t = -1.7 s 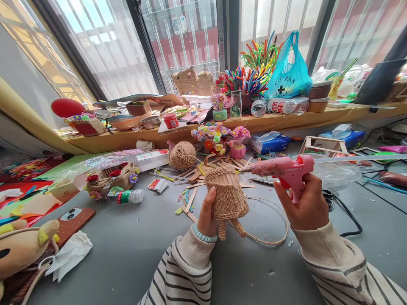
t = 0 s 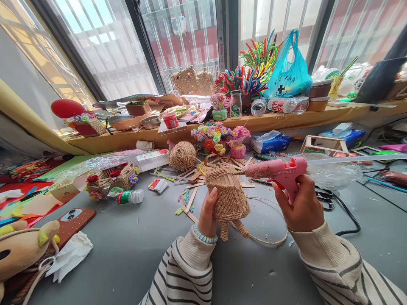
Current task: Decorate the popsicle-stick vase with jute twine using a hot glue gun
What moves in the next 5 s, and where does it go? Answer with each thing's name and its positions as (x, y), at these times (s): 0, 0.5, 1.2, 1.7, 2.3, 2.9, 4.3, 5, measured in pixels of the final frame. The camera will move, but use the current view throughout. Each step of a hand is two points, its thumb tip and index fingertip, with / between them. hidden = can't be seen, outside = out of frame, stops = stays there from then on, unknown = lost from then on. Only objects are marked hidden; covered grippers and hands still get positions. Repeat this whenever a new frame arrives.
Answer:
twine-wrapped popsicle-stick vase: (228, 196) (228, 196) (227, 195) (226, 195) (226, 195) (226, 195) (199, 183) (212, 186)
pink hot glue gun: (282, 172) (281, 171) (280, 171) (281, 172) (280, 171) (279, 171) (274, 178) (268, 182)
left hand: (215, 187)/(224, 181) (213, 187)/(223, 181) (214, 187)/(222, 181) (213, 187)/(223, 182) (213, 187)/(223, 180) (214, 189)/(221, 180) (181, 181)/(194, 168) (198, 180)/(210, 175)
right hand: (274, 185)/(289, 176) (274, 186)/(289, 176) (276, 185)/(289, 175) (277, 184)/(289, 175) (278, 184)/(289, 176) (279, 184)/(288, 175) (272, 187)/(282, 183) (245, 218)/(249, 208)

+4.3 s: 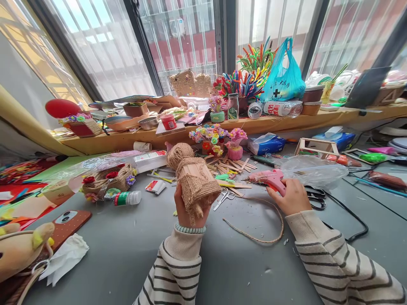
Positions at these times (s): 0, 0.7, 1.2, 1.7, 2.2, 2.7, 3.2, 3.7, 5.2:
twine-wrapped popsicle-stick vase: (198, 184) (210, 187) (222, 194) (240, 210) (241, 211) (240, 211) (239, 211) (239, 211) hidden
cut length of jute twine: (275, 241) (275, 241) (249, 200) (256, 189) (251, 198) (249, 199) (246, 201) stops
left hand: (179, 181)/(192, 169) (196, 181)/(208, 176) (214, 189)/(215, 179) (241, 204)/(231, 193) (241, 206)/(232, 192) (241, 204)/(232, 191) (238, 202)/(232, 191) (229, 197)/(233, 191) unknown
right hand: (268, 187)/(278, 184) (242, 219)/(246, 209) (254, 203)/(254, 208) (268, 194)/(267, 193) (259, 202)/(254, 198) (257, 203)/(253, 199) (255, 204)/(250, 201) stops

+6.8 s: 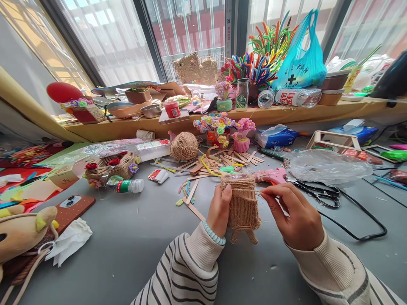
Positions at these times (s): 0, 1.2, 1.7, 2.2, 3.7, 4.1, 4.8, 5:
twine-wrapped popsicle-stick vase: (242, 204) hidden (245, 212) (245, 212) (243, 214) stops
right hand: (267, 196)/(263, 194) (268, 197)/(266, 195) (273, 196)/(272, 192) (272, 196)/(270, 192) (275, 201)/(264, 192) stops

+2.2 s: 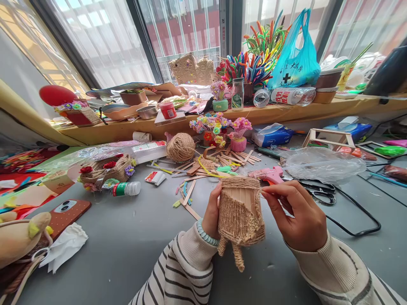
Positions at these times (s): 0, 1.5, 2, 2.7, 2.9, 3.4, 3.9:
left hand: (224, 182)/(243, 181) (221, 181)/(253, 187) (223, 181)/(257, 191) (223, 181)/(251, 187) (222, 181)/(250, 184) stops
right hand: (267, 196)/(265, 191) (270, 200)/(259, 192) (273, 203)/(259, 196) (272, 203)/(258, 195) stops

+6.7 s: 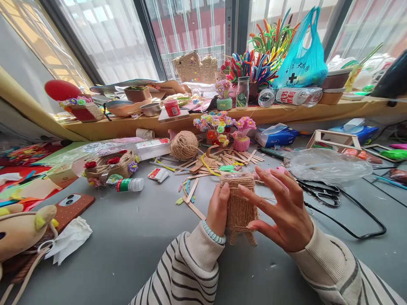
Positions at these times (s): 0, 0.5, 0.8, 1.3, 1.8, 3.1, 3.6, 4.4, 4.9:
right hand: (248, 228)/(241, 191) (246, 224)/(241, 190) (245, 226)/(240, 190) (245, 226)/(239, 189) (245, 224)/(240, 189) (245, 221)/(241, 189) (245, 221)/(241, 190) (248, 211)/(244, 187) (250, 207)/(246, 187)

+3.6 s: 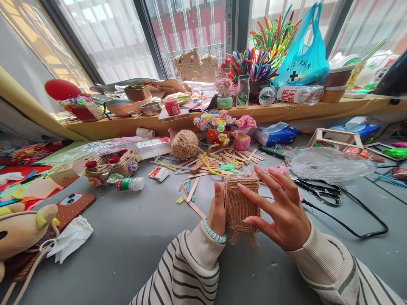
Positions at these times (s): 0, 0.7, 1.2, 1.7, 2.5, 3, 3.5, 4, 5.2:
twine-wrapped popsicle-stick vase: (242, 205) (245, 203) (245, 202) (245, 202) (241, 205) (240, 209) (242, 211) (243, 211) (200, 182)
left hand: (215, 182)/(244, 176) (238, 188)/(243, 181) (246, 196)/(241, 181) (245, 190)/(241, 180) (235, 184)/(242, 178) (220, 179)/(243, 176) (222, 181)/(245, 179) (224, 182)/(247, 181) (180, 174)/(207, 162)
right hand: (246, 220)/(241, 189) (249, 210)/(245, 186) (250, 206)/(246, 186) (250, 206)/(246, 184) (251, 211)/(245, 189) (271, 191)/(268, 181) (273, 190)/(270, 188) (272, 194)/(270, 189) (248, 196)/(239, 190)

